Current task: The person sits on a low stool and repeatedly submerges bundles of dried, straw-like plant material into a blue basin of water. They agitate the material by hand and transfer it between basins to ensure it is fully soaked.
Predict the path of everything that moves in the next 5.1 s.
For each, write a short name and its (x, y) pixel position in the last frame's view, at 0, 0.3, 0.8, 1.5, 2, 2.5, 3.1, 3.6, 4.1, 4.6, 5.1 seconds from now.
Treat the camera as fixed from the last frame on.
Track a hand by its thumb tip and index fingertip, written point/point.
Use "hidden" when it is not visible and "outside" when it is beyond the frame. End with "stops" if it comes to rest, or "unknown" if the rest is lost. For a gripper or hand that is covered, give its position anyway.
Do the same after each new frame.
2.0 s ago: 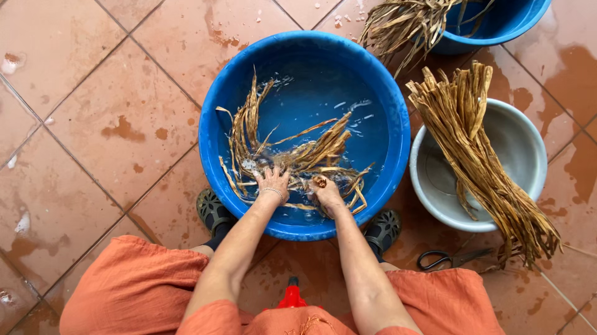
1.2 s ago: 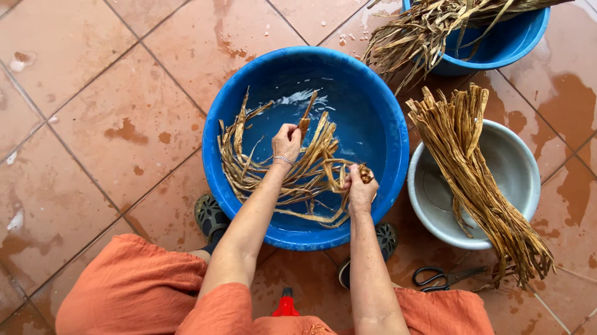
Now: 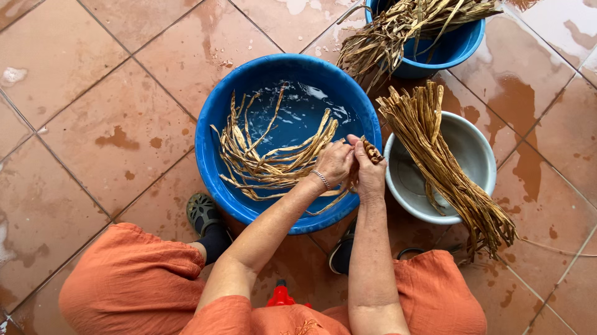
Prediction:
bundle of wet straw-like stalks: (312, 169) (311, 169) (335, 170) (339, 163) (306, 173) (303, 182) (296, 179) (331, 171) (326, 172) (291, 179) (299, 181)
left hand: (354, 153)/(353, 152) (359, 155)/(356, 158) (349, 183)/(345, 186) (276, 195)/(278, 186) (296, 140)/(294, 119) (307, 158)/(312, 156) (328, 153)/(330, 156) (309, 190)/(307, 193) (264, 194)/(265, 190) (305, 153)/(303, 149) (311, 154)/(313, 157)
right hand: (359, 144)/(354, 140) (372, 135)/(360, 139) (410, 126)/(401, 130) (447, 109)/(441, 113) (288, 192)/(289, 191) (340, 145)/(335, 144) (334, 148)/(331, 145) (422, 131)/(421, 132) (421, 127)/(414, 130) (298, 178)/(299, 178) (325, 146)/(321, 142)

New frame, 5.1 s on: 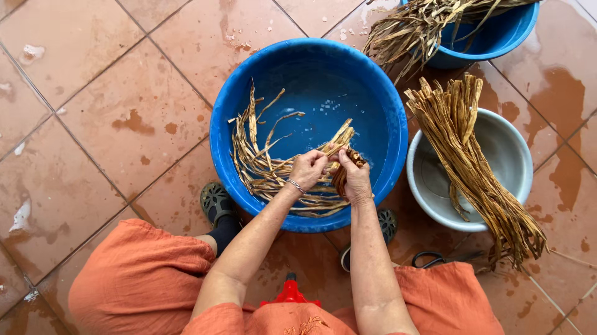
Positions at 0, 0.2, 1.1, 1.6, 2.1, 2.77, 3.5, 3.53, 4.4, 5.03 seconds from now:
bundle of wet straw-like stalks: (312, 186) (310, 188) (336, 184) (359, 177) (345, 169) (310, 182) (310, 187) (310, 188) (332, 183) (364, 175)
left hand: (326, 157)/(328, 160) (340, 166)/(339, 169) (347, 188)/(344, 190) (320, 198)/(317, 199) (275, 187)/(276, 180) (311, 151)/(311, 152) (330, 182)/(332, 170) (333, 178)/(334, 167) (340, 186)/(336, 188) (313, 204)/(310, 206)
right hand: (341, 151)/(338, 147) (346, 154)/(340, 152) (402, 143)/(396, 145) (460, 142)/(463, 139) (448, 116)/(433, 122) (318, 172)/(321, 172) (352, 151)/(355, 149) (351, 152)/(353, 149) (400, 135)/(396, 139) (468, 138)/(471, 136)

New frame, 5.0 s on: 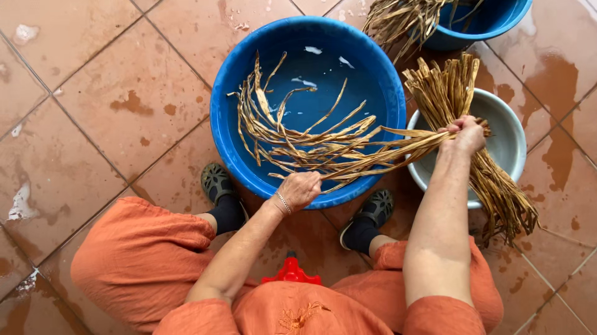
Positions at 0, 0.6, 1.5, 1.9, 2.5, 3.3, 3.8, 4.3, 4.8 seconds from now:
bundle of wet straw-like stalks: (364, 158) (347, 157) (314, 169) (313, 172) (316, 163) (336, 159) (314, 173) (308, 171) (309, 169)
left hand: (314, 186)/(311, 188) (272, 163)/(274, 151) (320, 151)/(324, 154) (336, 148)/(337, 149) (341, 165)/(337, 165) (273, 174)/(272, 170) (339, 131)/(327, 105) (314, 130)/(318, 131) (324, 149)/(330, 153)
right hand: (465, 123)/(468, 121) (442, 114)/(439, 119) (363, 131)/(357, 130) (347, 139)/(346, 133) (403, 122)/(401, 123) (411, 112)/(410, 114) (309, 162)/(311, 164) (339, 136)/(336, 135) (338, 139)/(338, 135)

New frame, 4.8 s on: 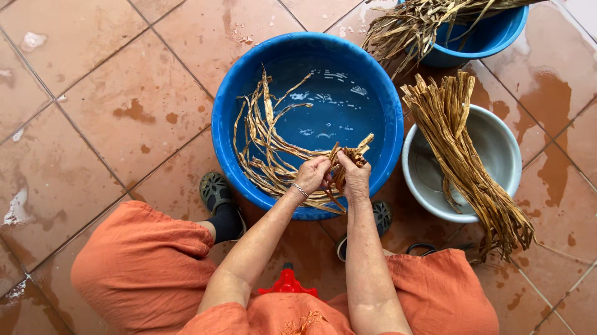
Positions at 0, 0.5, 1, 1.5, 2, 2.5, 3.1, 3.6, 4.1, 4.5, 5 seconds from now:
bundle of wet straw-like stalks: (312, 181) (313, 183) (348, 169) (339, 175) (316, 181) (304, 187) (308, 188) (317, 190) (315, 185) (320, 177) (360, 173)
left hand: (328, 162)/(334, 166) (337, 168)/(336, 173) (324, 185)/(322, 187) (278, 182)/(282, 172) (315, 160)/(314, 159) (299, 157)/(291, 139) (313, 137)/(313, 130) (336, 152)/(334, 135) (352, 152)/(352, 151) (357, 172)/(352, 171) (333, 197)/(329, 198)
right hand: (341, 152)/(341, 149) (354, 147)/(351, 148) (451, 130)/(445, 130) (407, 142)/(402, 146) (351, 148)/(352, 150) (328, 158)/(329, 160) (342, 145)/(341, 144) (349, 147)/(352, 144) (361, 146)/(359, 144) (392, 142)/(389, 144) (460, 144)/(463, 147)

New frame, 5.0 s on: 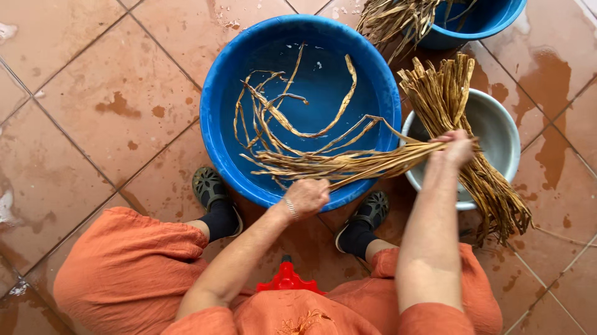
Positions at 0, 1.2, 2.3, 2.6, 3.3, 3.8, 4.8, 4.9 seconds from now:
bundle of wet straw-like stalks: (354, 165) (302, 171) (299, 172) (303, 170) (332, 170) (342, 160) (396, 139) (401, 138)
left hand: (328, 191)/(324, 192) (309, 136)/(309, 133) (342, 145)/(340, 150) (355, 152)/(348, 157) (358, 177)/(353, 178) (349, 190)/(343, 190) (287, 182)/(282, 185) (286, 163)/(284, 165)
right hand: (458, 131)/(461, 134) (335, 141)/(337, 141) (348, 137)/(342, 135) (370, 129)/(368, 131) (409, 127)/(410, 129) (432, 128)/(435, 128) (543, 110)/(541, 118) (548, 97)/(541, 105)

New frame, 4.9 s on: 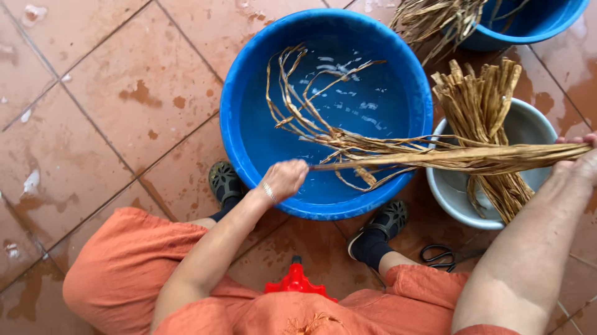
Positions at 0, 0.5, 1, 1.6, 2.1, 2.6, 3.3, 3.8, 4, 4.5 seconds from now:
bundle of wet straw-like stalks: (429, 155) (350, 150) (318, 165) (327, 176) (332, 169) (372, 163) (401, 138) (395, 133) (370, 152) (343, 174)
left hand: (305, 170)/(302, 172) (316, 164)/(325, 133) (322, 124)/(318, 123) (346, 130)/(351, 121) (389, 143)/(386, 144) (353, 177)/(351, 179) (311, 172)/(312, 139) (329, 177)/(332, 173) (325, 171)/(330, 169) (374, 134)/(376, 134)
right hand: outside/(593, 134) (372, 117)/(374, 119) (338, 136)/(339, 136) (363, 128)/(361, 123) (416, 126)/(414, 128) (483, 116)/(483, 117) (524, 91)/(515, 92) (493, 92)/(482, 95) (435, 110)/(440, 115) (383, 135)/(377, 125)

